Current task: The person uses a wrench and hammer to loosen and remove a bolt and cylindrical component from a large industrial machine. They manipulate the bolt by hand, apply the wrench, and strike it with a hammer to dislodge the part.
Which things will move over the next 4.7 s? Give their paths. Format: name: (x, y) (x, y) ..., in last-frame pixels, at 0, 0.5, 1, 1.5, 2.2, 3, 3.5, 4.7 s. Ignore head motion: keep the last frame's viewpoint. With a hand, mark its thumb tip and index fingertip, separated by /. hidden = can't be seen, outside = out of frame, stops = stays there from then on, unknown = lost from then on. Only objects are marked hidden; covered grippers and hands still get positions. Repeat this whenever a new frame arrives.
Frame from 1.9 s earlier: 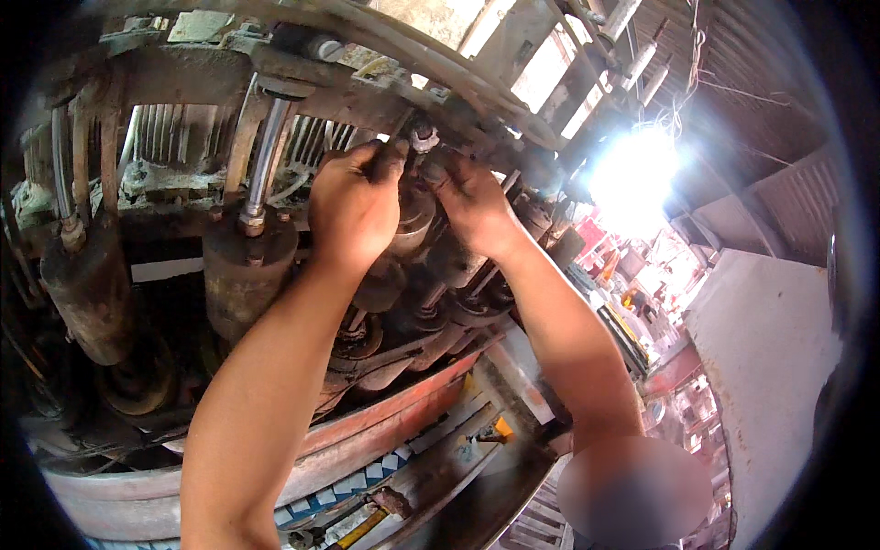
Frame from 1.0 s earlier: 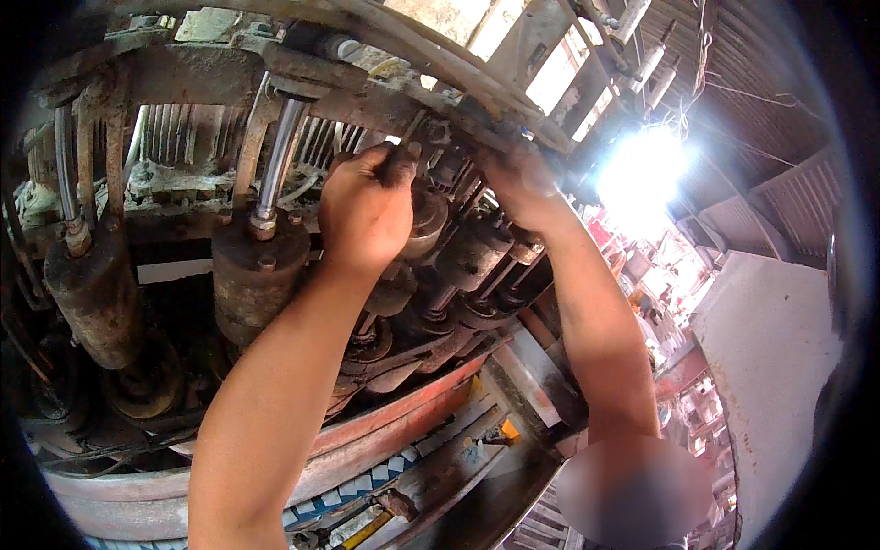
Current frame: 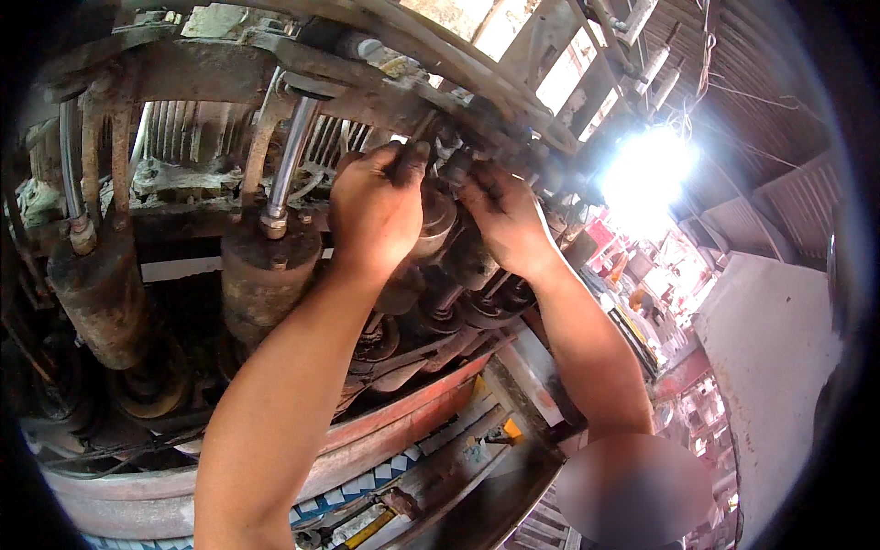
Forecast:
right hand: (460, 186)/(461, 174) (484, 159)/(478, 132) (448, 183)/(446, 169) (485, 159)/(481, 134) (471, 187)/(470, 169) (457, 184)/(455, 171) (482, 154)/(479, 139) (479, 157)/(466, 134)

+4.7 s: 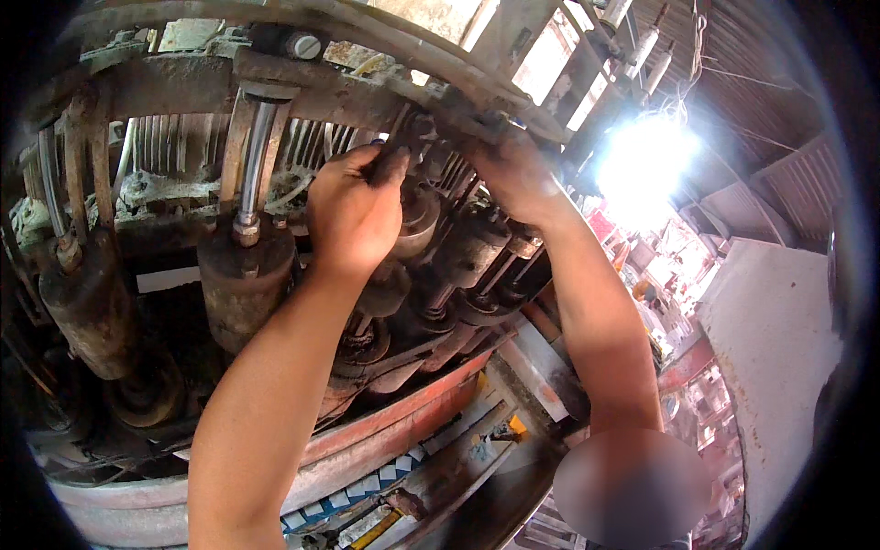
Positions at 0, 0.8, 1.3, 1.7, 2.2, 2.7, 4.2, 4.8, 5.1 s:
right hand: (462, 152)/(448, 129) (466, 159)/(456, 134) (433, 183)/(432, 160) (446, 181)/(450, 166) (462, 150)/(452, 125) (439, 188)/(440, 171) (452, 150)/(452, 135) (451, 163)/(450, 149) (455, 156)/(452, 135)

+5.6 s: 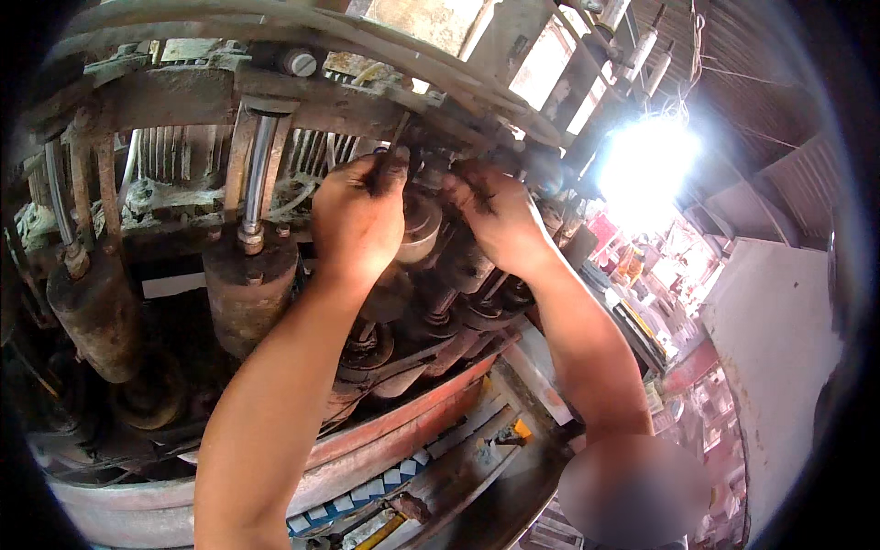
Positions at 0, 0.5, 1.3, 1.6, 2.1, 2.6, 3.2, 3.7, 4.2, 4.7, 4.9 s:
right hand: (450, 189)/(451, 175) (461, 153)/(453, 129) (436, 182)/(432, 167) (441, 181)/(442, 166) (448, 182)/(449, 171) (442, 156)/(446, 144) (446, 163)/(445, 144) (454, 153)/(459, 129) (433, 184)/(433, 171) (455, 157)/(453, 137) (458, 147)/(455, 130)

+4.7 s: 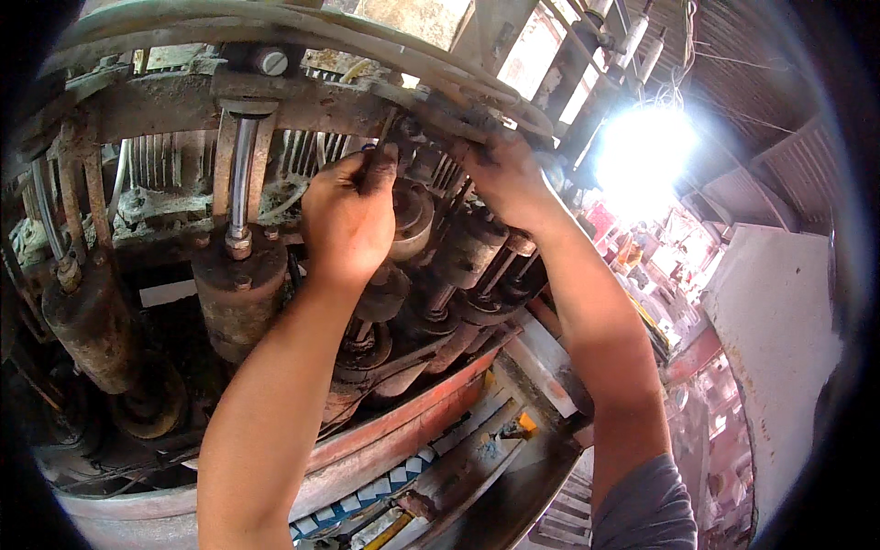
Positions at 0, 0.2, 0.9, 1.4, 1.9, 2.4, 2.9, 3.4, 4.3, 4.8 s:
right hand: (449, 152)/(446, 133) (452, 142)/(448, 125) (438, 181)/(439, 162) (450, 142)/(452, 129) (426, 186)/(427, 166) (453, 159)/(451, 136) (427, 181)/(428, 164) (451, 163)/(439, 137) (441, 154)/(446, 148) (432, 169)/(432, 149)

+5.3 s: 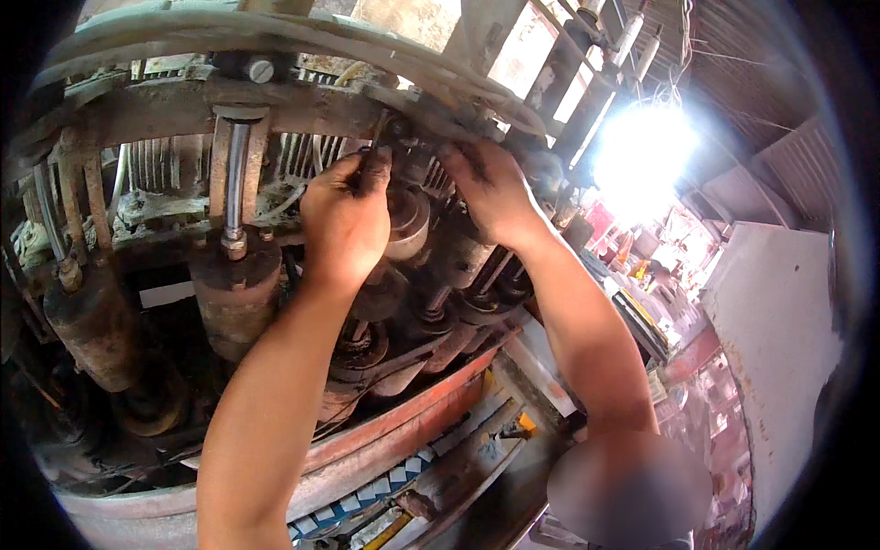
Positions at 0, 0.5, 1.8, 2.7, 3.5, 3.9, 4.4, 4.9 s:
right hand: (440, 159)/(438, 138) (441, 150)/(445, 130) (423, 176)/(423, 166) (443, 146)/(443, 140) (452, 155)/(438, 151) (454, 141)/(454, 124) (445, 150)/(448, 144) (421, 180)/(425, 158)

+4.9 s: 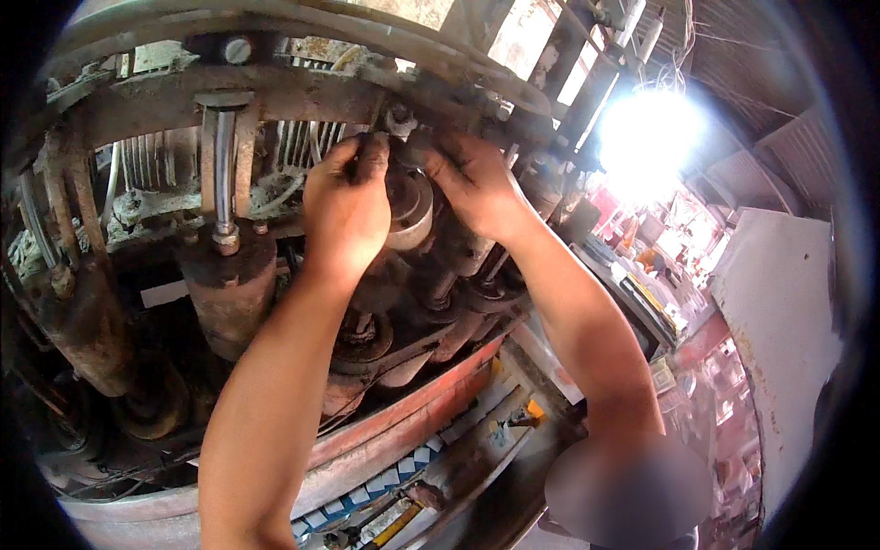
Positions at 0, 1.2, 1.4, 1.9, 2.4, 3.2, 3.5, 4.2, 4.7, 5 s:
right hand: (424, 166)/(427, 144) (456, 133)/(457, 95) (454, 131)/(453, 103) (431, 152)/(433, 138) (451, 124)/(452, 93) (434, 153)/(437, 132) (449, 124)/(440, 90) (423, 167)/(426, 152) (450, 136)/(442, 115) (454, 126)/(438, 100)

